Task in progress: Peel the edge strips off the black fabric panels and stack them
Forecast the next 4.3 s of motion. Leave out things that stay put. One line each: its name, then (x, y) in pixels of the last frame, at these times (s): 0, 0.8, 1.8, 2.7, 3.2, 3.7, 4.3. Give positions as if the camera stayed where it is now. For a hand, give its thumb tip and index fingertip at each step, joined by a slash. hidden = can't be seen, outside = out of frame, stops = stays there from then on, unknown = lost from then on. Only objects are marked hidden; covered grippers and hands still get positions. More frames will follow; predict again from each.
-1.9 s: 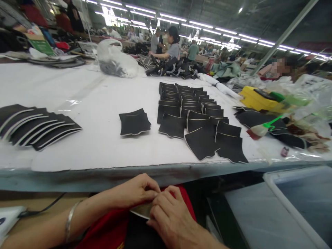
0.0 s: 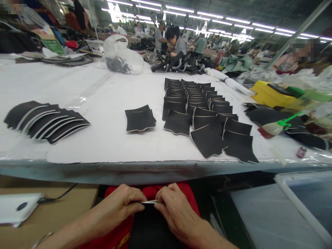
black fabric panel: (149, 225) (154, 227) (157, 227) (157, 220) (147, 196) outside (15, 112)
left hand: (146, 207)/(145, 217) (155, 205)/(156, 216) (159, 206)/(153, 218) (159, 205)/(154, 215) (140, 198)/(144, 194) outside (87, 121)/(91, 124)
right hand: (157, 204)/(159, 208) (158, 209)/(158, 202) (167, 213)/(171, 217) (166, 209)/(164, 210) unknown

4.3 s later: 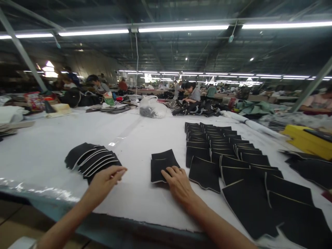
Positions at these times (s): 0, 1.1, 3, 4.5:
black fabric panel: (164, 170) outside outside outside
left hand: (125, 170)/(126, 171) outside outside outside
right hand: (170, 179)/(161, 173) outside outside outside

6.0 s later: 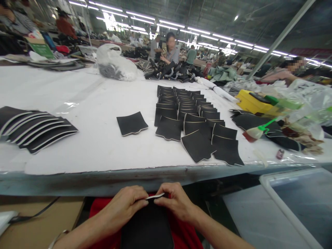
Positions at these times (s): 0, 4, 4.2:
black fabric panel: (147, 224) outside outside
black fabric panel: (132, 124) (132, 224) (133, 233)
left hand: (148, 200)/(148, 209) (124, 204)/(120, 211) (125, 206)/(118, 215)
right hand: (155, 200)/(155, 201) (127, 216)/(126, 212) (126, 217)/(127, 210)

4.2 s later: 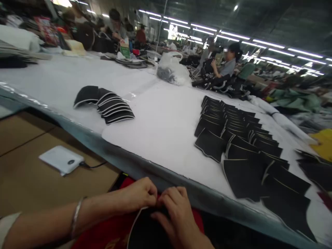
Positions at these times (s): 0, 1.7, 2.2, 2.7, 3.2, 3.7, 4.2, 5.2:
black fabric panel: (148, 230) hidden hidden (138, 239) (149, 242) (149, 245) (151, 248) (162, 248)
left hand: (156, 203)/(149, 207) (159, 215)/(157, 216) unknown

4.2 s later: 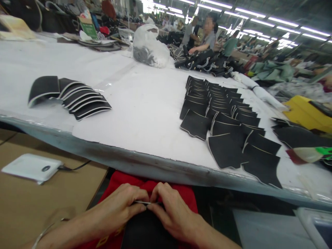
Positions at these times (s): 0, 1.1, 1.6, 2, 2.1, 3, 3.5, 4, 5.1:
black fabric panel: (144, 228) (154, 227) (156, 216) (125, 166) (99, 152) (49, 82) hidden hidden hidden
stack of curved black panels: (81, 99) (81, 99) (81, 99) (81, 99) (81, 99) (82, 95) (81, 95) (77, 93) outside
left hand: (147, 205)/(147, 214) (159, 206)/(152, 218) (155, 206)/(150, 213) (115, 157)/(111, 167) (86, 130)/(85, 145) (43, 90)/(41, 79) (53, 66)/(56, 76) (58, 76)/(61, 82) outside
right hand: (151, 207)/(152, 205) (162, 213)/(164, 213) (167, 202)/(170, 213) unknown

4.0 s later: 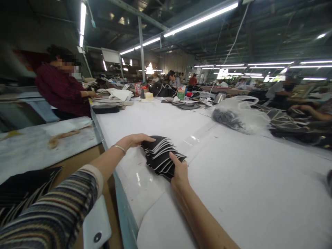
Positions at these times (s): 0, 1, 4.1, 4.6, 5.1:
stack of curved black panels: (162, 156) outside hidden hidden hidden
left hand: (157, 139)/(156, 141) outside/(36, 245) outside outside outside
right hand: (172, 153)/(176, 152) outside/(94, 236) unknown

